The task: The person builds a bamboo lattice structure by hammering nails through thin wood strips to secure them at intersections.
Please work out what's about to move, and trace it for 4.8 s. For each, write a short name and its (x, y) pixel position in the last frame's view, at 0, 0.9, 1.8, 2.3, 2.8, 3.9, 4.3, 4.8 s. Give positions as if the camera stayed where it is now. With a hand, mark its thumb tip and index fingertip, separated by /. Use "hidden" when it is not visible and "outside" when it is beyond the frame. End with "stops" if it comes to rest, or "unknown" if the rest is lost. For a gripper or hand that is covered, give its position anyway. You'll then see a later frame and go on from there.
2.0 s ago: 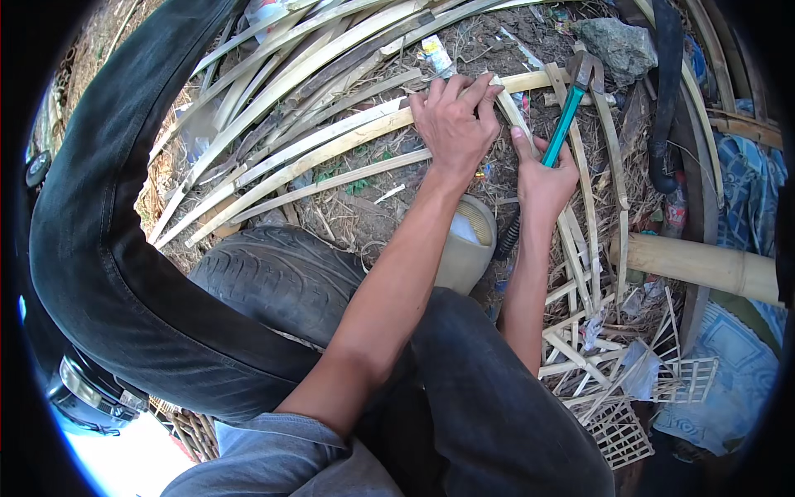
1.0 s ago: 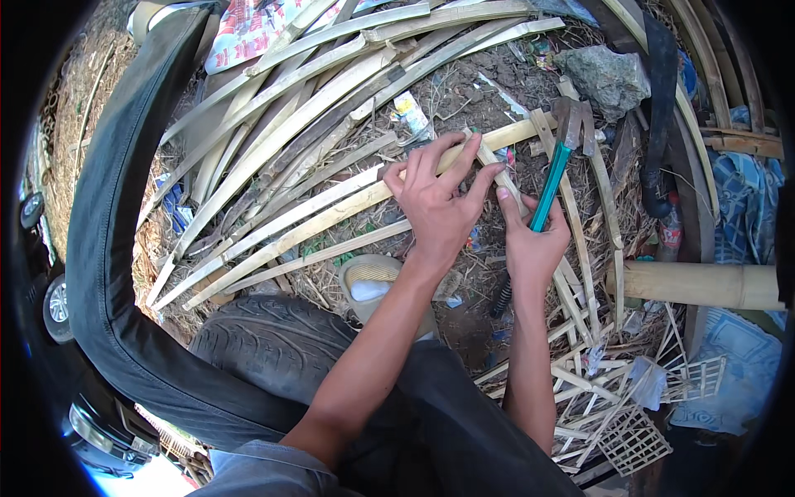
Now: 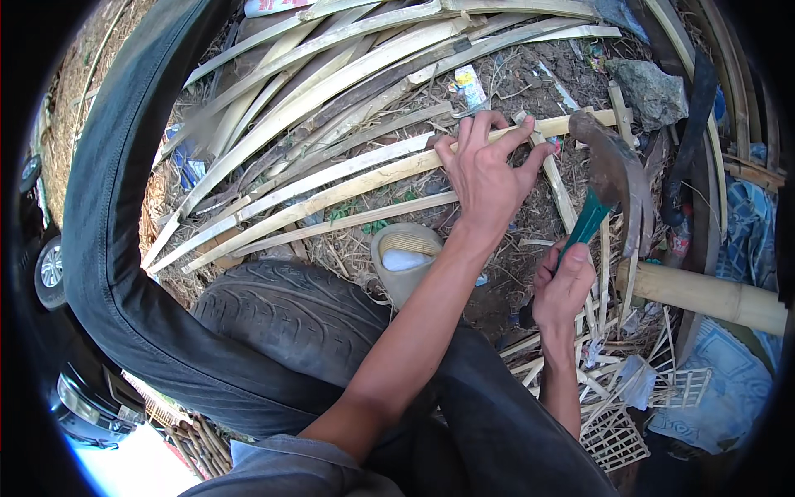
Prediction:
claw hammer with green handle: (583, 230) (559, 221) (577, 254) (601, 206) (604, 227) (618, 220) (576, 211) (557, 216)
bamboo lattice frame: (604, 230) (604, 229) (606, 245) (600, 190) (603, 203) (600, 202) (602, 218) (604, 225)
left hand: (544, 148)/(530, 119) (546, 149)/(527, 120) (547, 158)/(530, 125) (523, 152)/(497, 129) (546, 168)/(497, 132) (549, 162)/(502, 141) (550, 160)/(506, 133) (551, 158)/(507, 129)
right hand: (573, 240)/(547, 257) (549, 237)/(538, 261) (573, 267)/(545, 270) (595, 222)/(629, 211) (597, 244)/(630, 220) (609, 233)/(589, 264) (568, 224)/(547, 253) (558, 232)/(538, 252)

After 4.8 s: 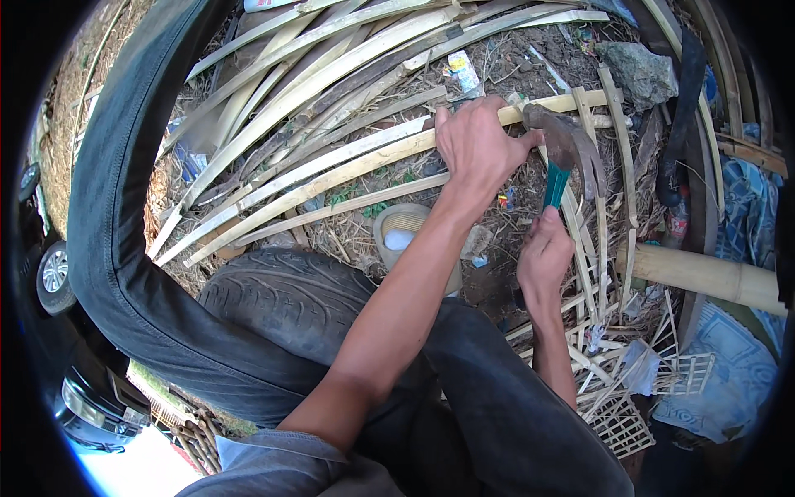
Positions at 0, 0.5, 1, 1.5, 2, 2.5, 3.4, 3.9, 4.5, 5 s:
claw hammer with green handle: (553, 196) (555, 187) (555, 185) (574, 198) (581, 209) (553, 221) (561, 222) (568, 241) (572, 223) (569, 228)
left hand: (544, 140)/(500, 114) (545, 139)/(499, 107) (540, 136)/(496, 112) (550, 143)/(502, 114) (546, 149)/(494, 118) (498, 106)/(485, 78) (552, 229)/(572, 184) (543, 138)/(540, 116) (535, 142)/(514, 117) (536, 110)/(525, 102)
right hand: (554, 212)/(536, 233) (548, 201)/(543, 226) (556, 200)/(547, 231) (563, 211)/(545, 233) (565, 214)/(553, 232) (552, 237)/(569, 227) (561, 238)/(573, 229) (569, 252)/(579, 246) (559, 230)/(570, 228) (558, 233)/(567, 232)

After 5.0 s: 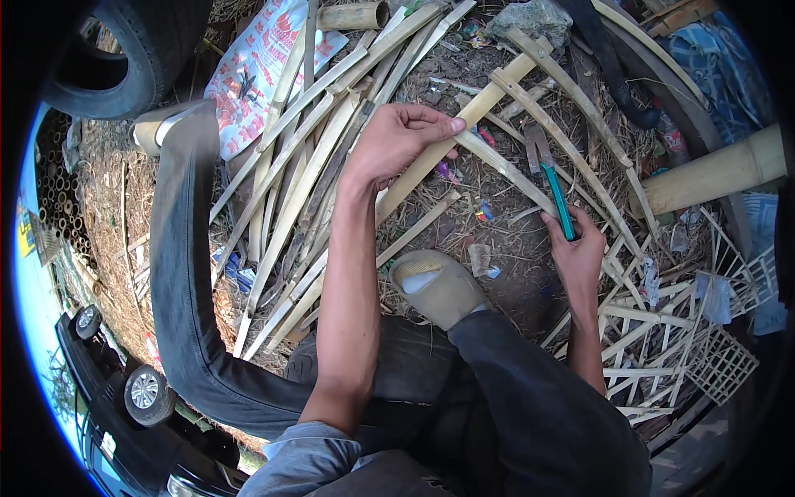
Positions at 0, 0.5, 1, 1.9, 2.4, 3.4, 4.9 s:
claw hammer with green handle: (560, 205) (556, 207) (516, 210) (537, 191) (523, 183) (494, 185) (507, 193)
bamboo lattice frame: (578, 162) (575, 162) (558, 148) (544, 161) (556, 169) (556, 159) (570, 166)
left hand: (457, 131)/(453, 125) (469, 148)/(448, 159) (467, 151)/(451, 161) (445, 160)/(424, 170) (466, 163)/(416, 159) (474, 153)/(428, 145) (476, 156)/(439, 146)
right hand: (549, 215)/(561, 209) (542, 220)/(556, 217) (526, 225)/(522, 239) (514, 202)/(531, 194) (525, 201)/(525, 215) (507, 197)/(517, 206) (515, 191)/(528, 206)

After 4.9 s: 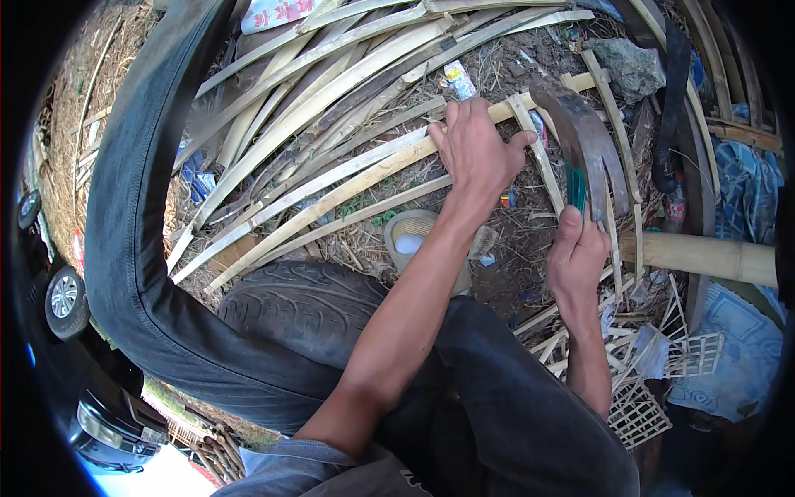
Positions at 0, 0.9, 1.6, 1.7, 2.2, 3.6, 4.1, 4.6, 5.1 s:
claw hammer with green handle: (575, 194) (541, 248) (502, 274) stops
bamboo lattice frame: (605, 193) (597, 182) (594, 162) (576, 135) (575, 135) (522, 48) (571, 74) (599, 70) (558, 68)
left hand: (521, 143)/(488, 117) (528, 122)/(484, 120) (510, 75)/(472, 78) (479, 44)/(443, 45) (469, 13)/(431, 24) (611, 136)/(588, 147) (573, 164)/(556, 134) (609, 143)/(589, 123) (589, 165)/(562, 142)
right hand: (559, 193)/(557, 211) (521, 244)/(522, 261) (516, 277)/(551, 275) (558, 267)/(594, 282) (565, 273)/(583, 269) (583, 182)/(571, 169) (620, 199)/(608, 186) (653, 191)/(642, 178) (616, 200)/(613, 187)

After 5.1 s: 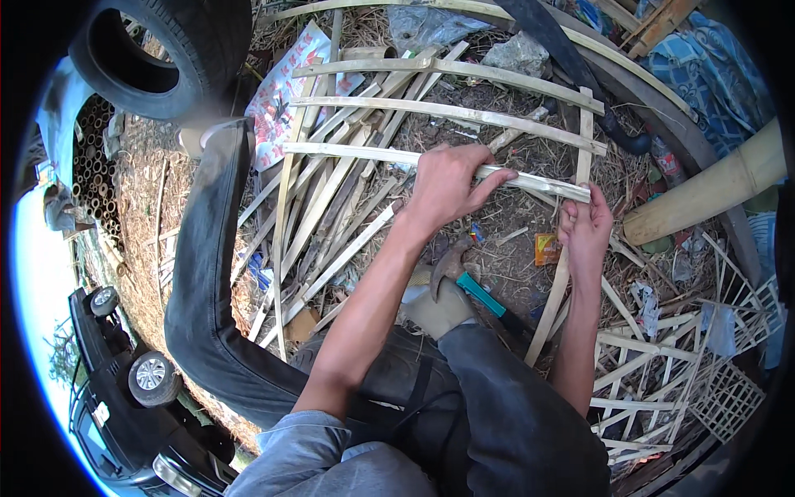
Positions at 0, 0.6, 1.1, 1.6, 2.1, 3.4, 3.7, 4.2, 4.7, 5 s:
bamboo lattice frame: (453, 112) (443, 122) (441, 122) (434, 123) (434, 122) (407, 124) (408, 122) (408, 147) (407, 175) (401, 167)
left hand: (509, 177)/(481, 170) (503, 174)/(481, 170) (500, 179)/(480, 170) (502, 185)/(490, 173) (508, 187)/(497, 170) (162, 414)/(158, 401) (244, 400)/(240, 394) (272, 222)/(256, 230) (253, 261)/(261, 270) (253, 255)/(263, 268)
right hand: (575, 190)/(570, 180) (557, 199)/(571, 188) (550, 193)/(543, 191) (545, 193)/(536, 191) (550, 188)/(540, 195) (506, 169)/(503, 178) (516, 163)/(511, 176) (523, 203)/(517, 217) (534, 205)/(531, 219) (516, 201)/(511, 209)

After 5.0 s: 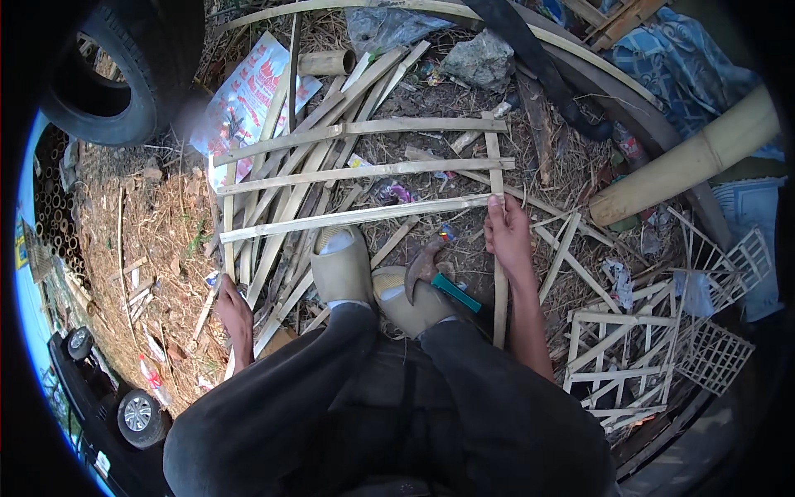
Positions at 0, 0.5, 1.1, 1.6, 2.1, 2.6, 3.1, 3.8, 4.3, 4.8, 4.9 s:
bamboo lattice frame: (369, 171) (367, 170) (359, 167) (362, 176) (364, 181) (363, 192) (371, 186) (339, 191) stops
loose grey bamboo strip: (294, 68) (294, 68) (294, 68) (294, 68) (294, 68) (314, 50) (321, 56) stops
left hand: (226, 276)/(237, 288) (382, 224)/(359, 188) (453, 212)/(425, 207) (455, 215)/(429, 207) (365, 124)/(346, 123) (316, 95)/(297, 88) (458, 175)/(445, 130) (268, 158)/(256, 142) (247, 135)/(247, 131) (253, 133)/(255, 133) (253, 133)/(254, 134)
right hand: (489, 197)/(484, 205) (481, 203)/(480, 212) (467, 210)/(468, 206) (481, 202)/(476, 214) (493, 200)/(481, 223) (491, 209)/(479, 231) (494, 202)/(508, 190) (261, 159)/(268, 146) (261, 124)/(263, 114) (274, 116)/(269, 113) (273, 117)/(267, 112)

